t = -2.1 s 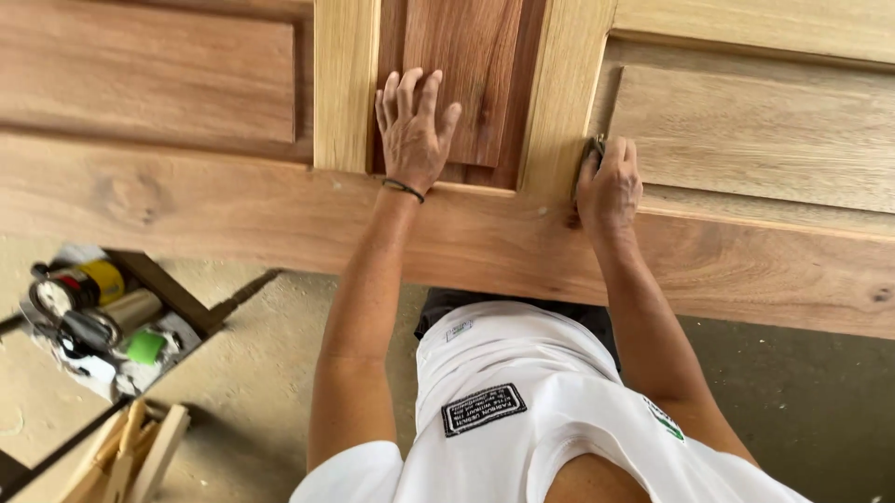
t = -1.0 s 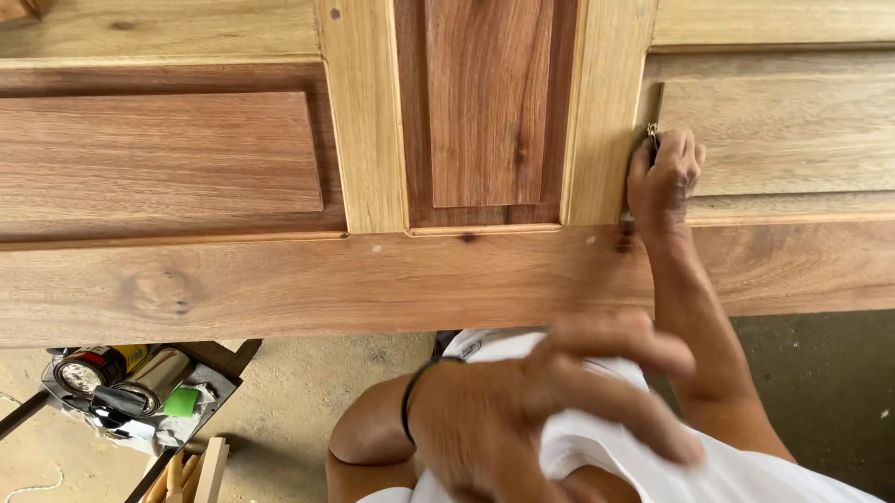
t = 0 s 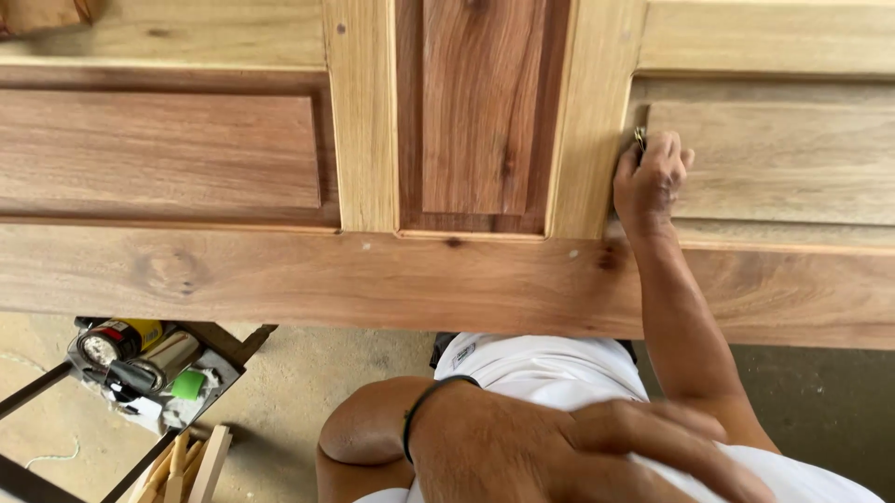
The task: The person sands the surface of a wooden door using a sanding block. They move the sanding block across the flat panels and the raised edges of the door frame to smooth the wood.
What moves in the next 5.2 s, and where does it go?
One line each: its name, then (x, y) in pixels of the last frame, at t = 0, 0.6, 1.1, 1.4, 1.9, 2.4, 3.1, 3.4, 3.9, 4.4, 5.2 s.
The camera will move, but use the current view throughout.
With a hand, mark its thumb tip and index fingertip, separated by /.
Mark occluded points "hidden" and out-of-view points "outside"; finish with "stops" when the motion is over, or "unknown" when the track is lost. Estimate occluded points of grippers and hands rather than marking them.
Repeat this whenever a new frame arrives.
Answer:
dark sanding block: (633, 156) outside outside outside outside outside (545, 9) (539, 58) (527, 156) (511, 159) (481, 165)
right hand: (644, 138)/(645, 148) outside unknown

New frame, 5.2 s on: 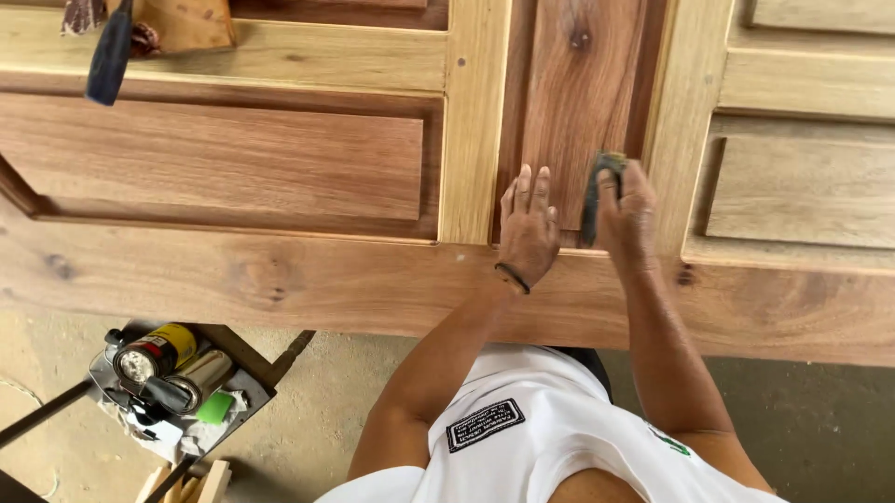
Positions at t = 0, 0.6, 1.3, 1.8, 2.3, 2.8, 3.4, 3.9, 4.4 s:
dark sanding block: (600, 193) (526, 176) outside (534, 2) outside outside outside (424, 180) (422, 161)
left hand: (553, 208)/(545, 169) (410, 133)/(367, 78) (413, 124)/(409, 103) (409, 123)/(409, 100) (327, 73)/(311, 44) (338, 84)/(320, 55) (325, 76)/(317, 47) stops
right hand: (598, 173)/(596, 178) (523, 179)/(531, 176) outside outside outside outside outside (430, 189)/(430, 177) (429, 172)/(424, 165)

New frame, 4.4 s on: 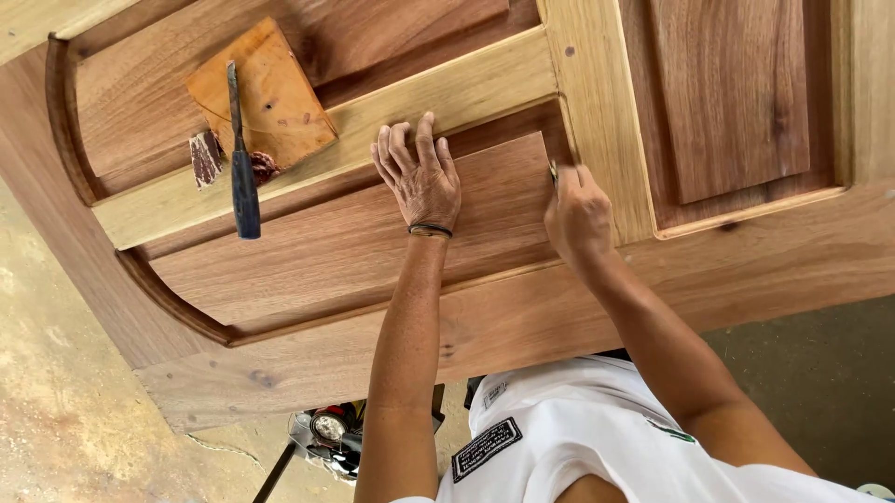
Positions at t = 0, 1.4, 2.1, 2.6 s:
dark sanding block: (554, 182) (706, 157) (664, 169) (653, 157)
right hand: (565, 191)/(558, 185) (709, 135)/(713, 124) (663, 161)/(675, 168) (652, 149)/(662, 154)

